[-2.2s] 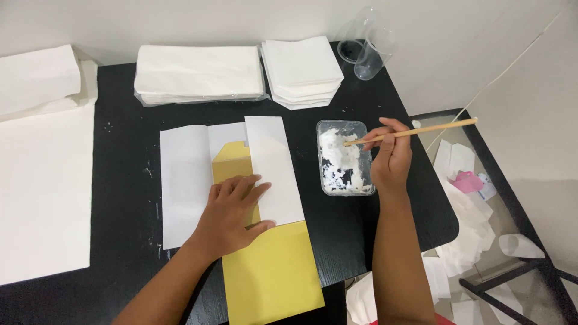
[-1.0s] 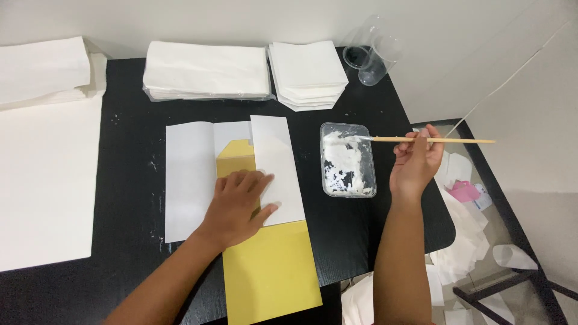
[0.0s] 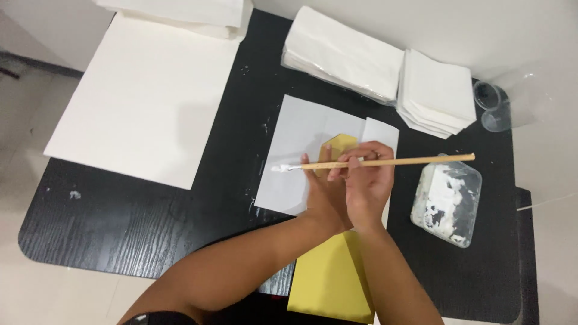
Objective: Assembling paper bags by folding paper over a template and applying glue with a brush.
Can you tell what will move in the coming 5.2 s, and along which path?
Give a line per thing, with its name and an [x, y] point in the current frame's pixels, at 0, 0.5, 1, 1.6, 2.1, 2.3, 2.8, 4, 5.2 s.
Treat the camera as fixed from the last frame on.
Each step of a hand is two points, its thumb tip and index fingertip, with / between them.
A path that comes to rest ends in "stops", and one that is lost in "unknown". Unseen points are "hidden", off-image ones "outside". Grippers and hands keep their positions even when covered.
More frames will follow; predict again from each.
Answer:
long wooden glue brush: [374, 162] [354, 181] [351, 188] [346, 193] [352, 196] [344, 200] [344, 196] [336, 127] [335, 132]
left hand: [356, 209]/[353, 167] [315, 182]/[318, 168] [309, 195]/[311, 179] [324, 192]/[319, 179] [313, 193]/[309, 173] [308, 192]/[304, 170] [299, 195]/[296, 168] [357, 207]/[342, 179] [359, 202]/[344, 167]
right hand: [354, 157]/[365, 146] [323, 178]/[332, 169] [316, 188]/[323, 175] [310, 191]/[316, 181] [309, 192]/[314, 182] [310, 193]/[315, 182] [311, 192]/[315, 184] [307, 148]/[308, 127] [308, 149]/[308, 130]

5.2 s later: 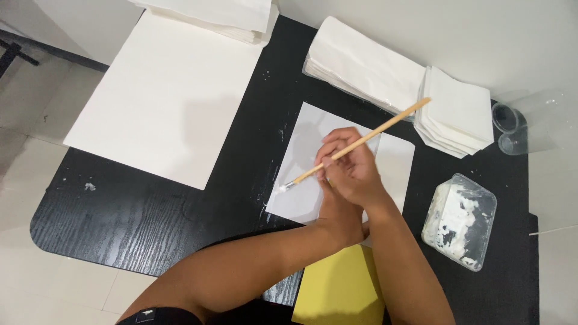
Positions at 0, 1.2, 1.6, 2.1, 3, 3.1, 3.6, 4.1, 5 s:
long wooden glue brush: [355, 144] [359, 142] [364, 141] [373, 139] [369, 115] [369, 116] [365, 117] [378, 122] [382, 122]
left hand: [371, 215]/[357, 179] [363, 220]/[354, 188] [362, 222]/[354, 187] [369, 221]/[358, 183] [362, 226]/[361, 185] [364, 225]/[362, 185] [365, 226]/[362, 185] [373, 221]/[372, 181] [373, 220]/[372, 181]
right hand: [325, 159]/[328, 141] [328, 151]/[333, 135] [331, 148]/[337, 130] [338, 145]/[344, 131] [340, 119]/[347, 119] [341, 120]/[348, 121] [335, 123]/[343, 123] [347, 130]/[360, 112] [350, 128]/[361, 113]

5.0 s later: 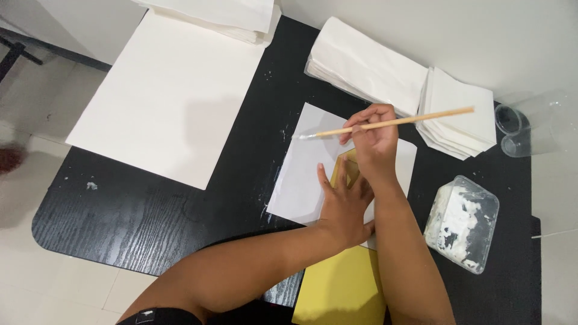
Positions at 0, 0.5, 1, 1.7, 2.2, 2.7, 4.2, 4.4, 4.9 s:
long wooden glue brush: [385, 124] [383, 116] [374, 120] [378, 124] [395, 121] [365, 69] [365, 74] [378, 71] [388, 81]
right hand: [352, 129]/[364, 115] [354, 116]/[362, 115] [348, 122]/[358, 121] [350, 129]/[360, 114] [366, 119]/[376, 111] [342, 79]/[345, 83] [339, 80]/[343, 86] [347, 75]/[351, 81] [360, 78]/[366, 76]

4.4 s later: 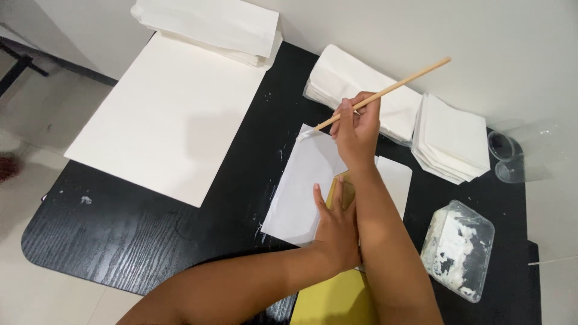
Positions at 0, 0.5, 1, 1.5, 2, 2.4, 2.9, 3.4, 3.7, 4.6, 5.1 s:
long wooden glue brush: [374, 97] [383, 107] [379, 108] [379, 111] [378, 106] [380, 104] [380, 97] [383, 101] [379, 99] [507, 161] [577, 293]
right hand: [345, 100]/[348, 106] [357, 104]/[362, 102] [351, 108]/[361, 108] [344, 120]/[347, 117] [345, 114]/[348, 110] [351, 105]/[355, 102] [346, 97]/[356, 99] [350, 96]/[358, 97] [346, 98]/[354, 99] [456, 145]/[496, 135] [534, 269]/[551, 274]

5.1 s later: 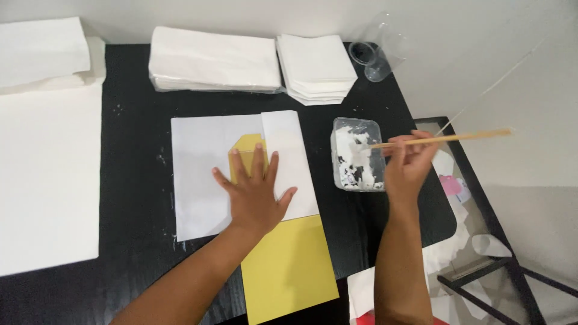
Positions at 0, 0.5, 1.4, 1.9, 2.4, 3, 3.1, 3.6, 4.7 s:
long wooden glue brush: [433, 139] [443, 149] [435, 151] [436, 146] [438, 149] [435, 148] [436, 147] [436, 147] [231, 40]
right hand: [403, 138]/[415, 135] [411, 149]/[420, 143] [415, 147]/[433, 140] [396, 150]/[418, 136] [401, 146]/[423, 136] [396, 148]/[416, 136] [397, 148]/[418, 135] [402, 149]/[424, 135] [202, 73]/[207, 57]

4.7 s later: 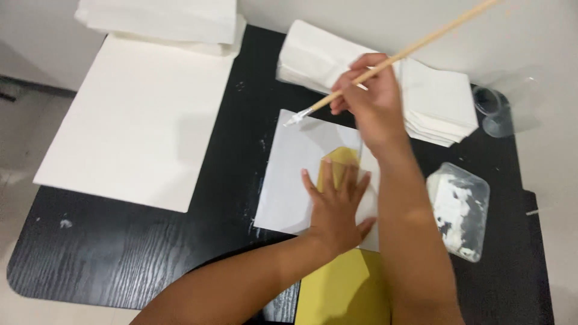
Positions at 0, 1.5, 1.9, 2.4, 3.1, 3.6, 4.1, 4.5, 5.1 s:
long wooden glue brush: [392, 60] [351, 65] [346, 69] [353, 66] [359, 71] [361, 75] [359, 79] [362, 77] [332, 98]
left hand: [373, 221]/[367, 176] [366, 233]/[363, 179] [369, 237]/[364, 178] [368, 236]/[364, 179] stops
right hand: [347, 83]/[358, 70] [310, 83]/[321, 78] [311, 87]/[321, 82] [314, 82]/[323, 80] [320, 78]/[330, 75] [324, 83]/[332, 70] [322, 90]/[332, 76] [326, 88]/[333, 75] [295, 123]/[291, 129]

